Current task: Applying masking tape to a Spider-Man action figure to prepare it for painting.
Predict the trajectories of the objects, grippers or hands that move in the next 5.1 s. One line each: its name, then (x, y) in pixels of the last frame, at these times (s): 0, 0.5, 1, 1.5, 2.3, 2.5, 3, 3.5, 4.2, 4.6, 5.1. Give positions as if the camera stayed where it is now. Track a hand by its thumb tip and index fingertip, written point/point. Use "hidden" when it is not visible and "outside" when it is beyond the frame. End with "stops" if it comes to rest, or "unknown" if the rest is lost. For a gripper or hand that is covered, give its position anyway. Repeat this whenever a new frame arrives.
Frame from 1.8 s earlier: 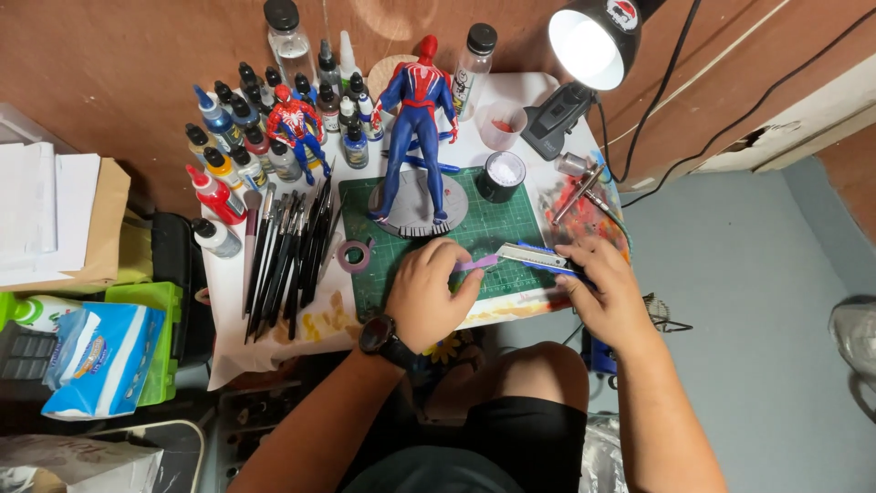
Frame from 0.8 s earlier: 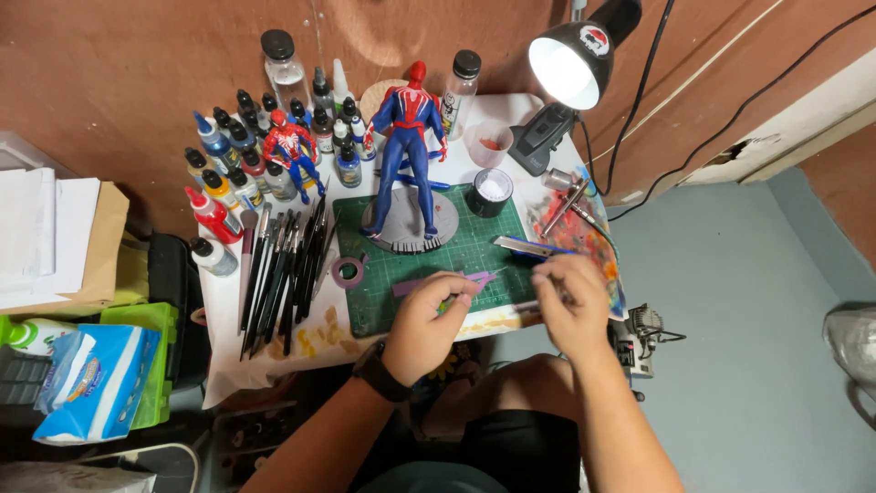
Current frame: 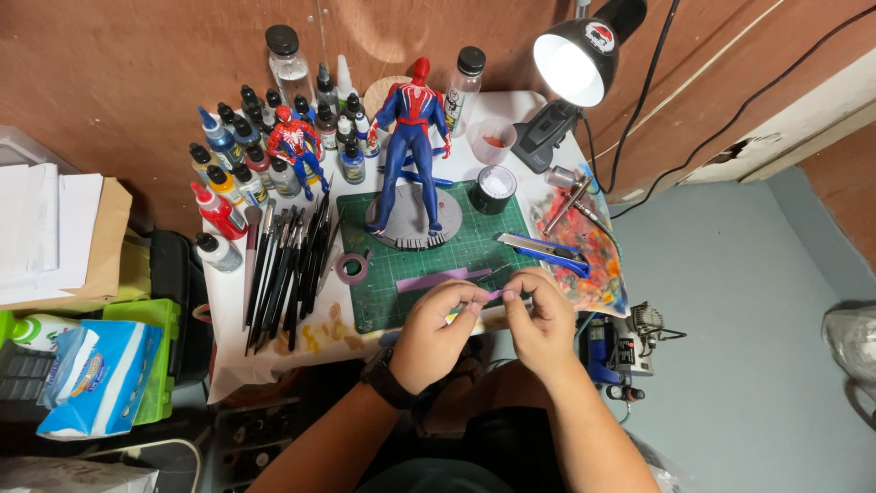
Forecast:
large Spider-Man action figure: (411, 136) (411, 135) (411, 135) (414, 137) (421, 123) (393, 156) (370, 265) (357, 309) (356, 310) (367, 357) (414, 403)
small piece of purple masking tape: (495, 293) (515, 286) (506, 284) (505, 285) (506, 276) (506, 284) (535, 278) (538, 288) (556, 297) (606, 323) (713, 383)
left hand: (473, 303)/(487, 296) (392, 192)/(386, 184) (402, 178)/(386, 182) (405, 177)/(386, 173) (419, 207)/(421, 185) (428, 227)/(436, 217) (409, 288)/(441, 276) (452, 329)/(442, 299) (449, 331)/(445, 297) (403, 345)/(467, 308) (437, 365)/(457, 370)
right hand: (507, 287)/(506, 291) (526, 290)/(523, 288) (511, 291)/(514, 284) (510, 289)/(513, 284) (509, 289)/(518, 274) (509, 302)/(540, 263) (501, 339)/(537, 282) (494, 356)/(547, 301) (507, 352)/(567, 311) (547, 373)/(616, 334) (636, 439)/(730, 392)

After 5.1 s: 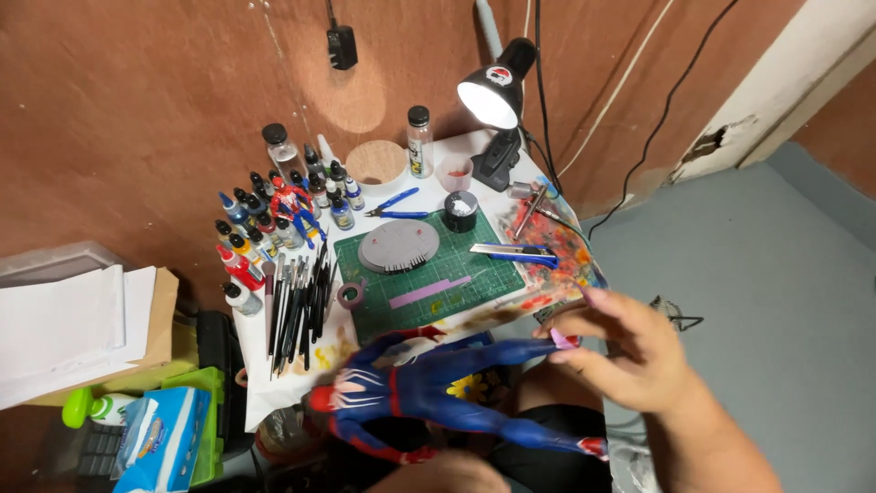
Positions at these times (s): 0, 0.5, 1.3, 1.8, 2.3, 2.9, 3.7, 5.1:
large Spider-Man action figure: (408, 390) (506, 466) (513, 442) stops
small piece of purple masking tape: (594, 294) (483, 289) (564, 347) (546, 332) (542, 329) (542, 330) (539, 334) (539, 336)
left hand: (448, 379)/(469, 383) (533, 413)/(548, 367) (522, 358)/(540, 350) (524, 349)/(536, 321) (537, 350)/(545, 322) (537, 336)/(542, 326) (534, 340)/(539, 333) (530, 340)/(541, 342)
right hand: (561, 360)/(593, 291) (556, 360)/(492, 295) (569, 350)/(566, 350) (551, 338)/(556, 338) (554, 334)/(553, 336) (556, 334)/(560, 335) (558, 339)/(558, 342) (554, 341)/(557, 343)

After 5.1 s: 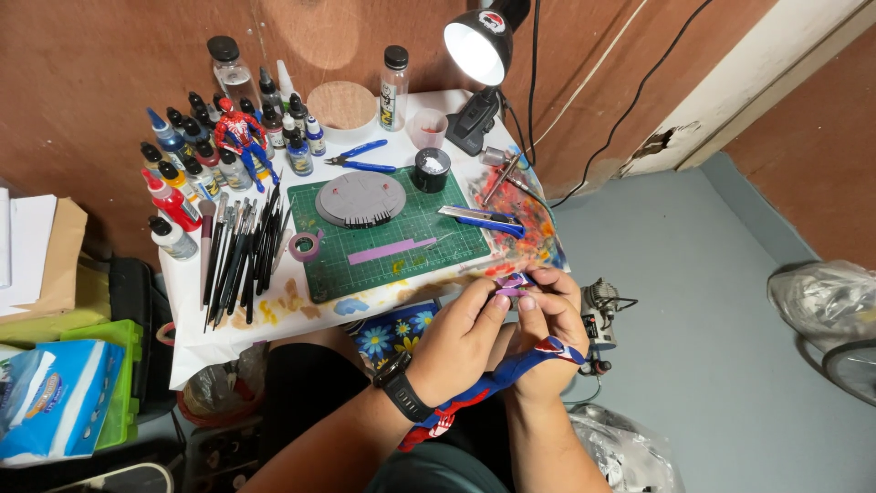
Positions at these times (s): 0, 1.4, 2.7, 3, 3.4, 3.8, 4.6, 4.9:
left hand: (502, 295)/(511, 299) (499, 296)/(510, 309) (496, 301)/(501, 321) (495, 300)/(508, 315) (495, 303)/(500, 325) (495, 306)/(507, 312) stops

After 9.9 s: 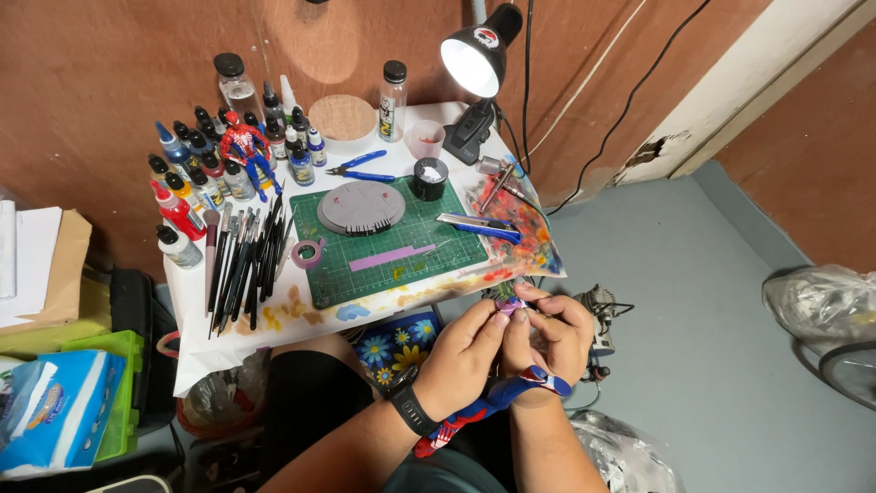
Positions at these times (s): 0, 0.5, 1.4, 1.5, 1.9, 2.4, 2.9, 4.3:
small piece of purple masking tape: (508, 307) (507, 307) (506, 293) (506, 290) (506, 287) (513, 294) (517, 299) (517, 306)
left hand: (501, 316)/(511, 327) (500, 315)/(513, 325) (504, 291)/(512, 318) (504, 290)/(511, 316) (501, 292)/(509, 318) (510, 293)/(523, 317) (511, 307)/(521, 322) (511, 313)/(513, 338)
right hand: (525, 313)/(523, 315) (522, 311)/(521, 316) (520, 296)/(525, 299) (521, 292)/(526, 295) (518, 288)/(523, 292) (529, 296)/(535, 302) (532, 307)/(551, 327) (541, 300)/(556, 296)

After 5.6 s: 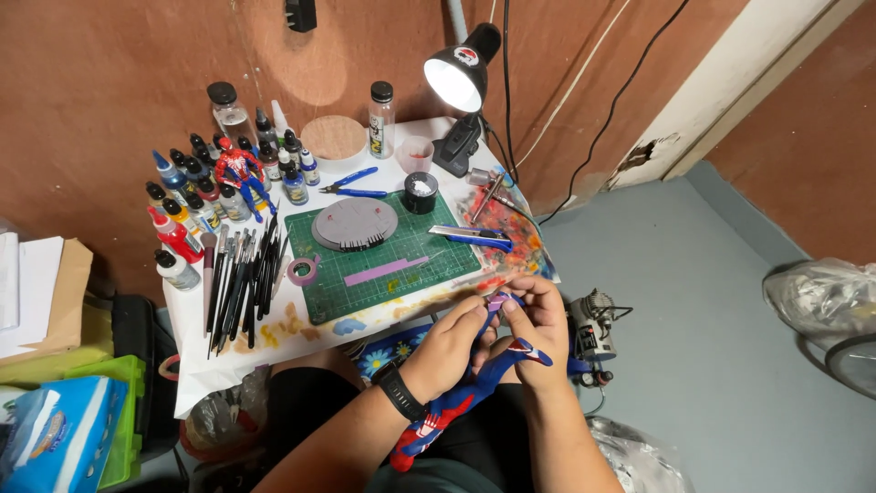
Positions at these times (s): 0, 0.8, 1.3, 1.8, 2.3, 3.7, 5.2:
large Spider-Man action figure: (452, 403) (443, 402) (439, 409) (437, 411) (432, 417) (429, 411) (459, 417)
small piece of purple masking tape: (498, 301) (503, 311) (501, 316) (493, 317) (496, 321) (486, 324) (510, 353)
left hand: (485, 306)/(497, 327) (483, 326)/(489, 337) (481, 331)/(483, 346) (472, 332)/(486, 347) (474, 337)/(468, 353) (465, 341)/(479, 349) (486, 381)/(495, 359)
right hand: (508, 301)/(520, 283) (492, 325)/(487, 294) (489, 330)/(487, 316) (497, 318)/(483, 319) (481, 327)/(482, 323) (493, 337)/(489, 316) (503, 345)/(496, 329)

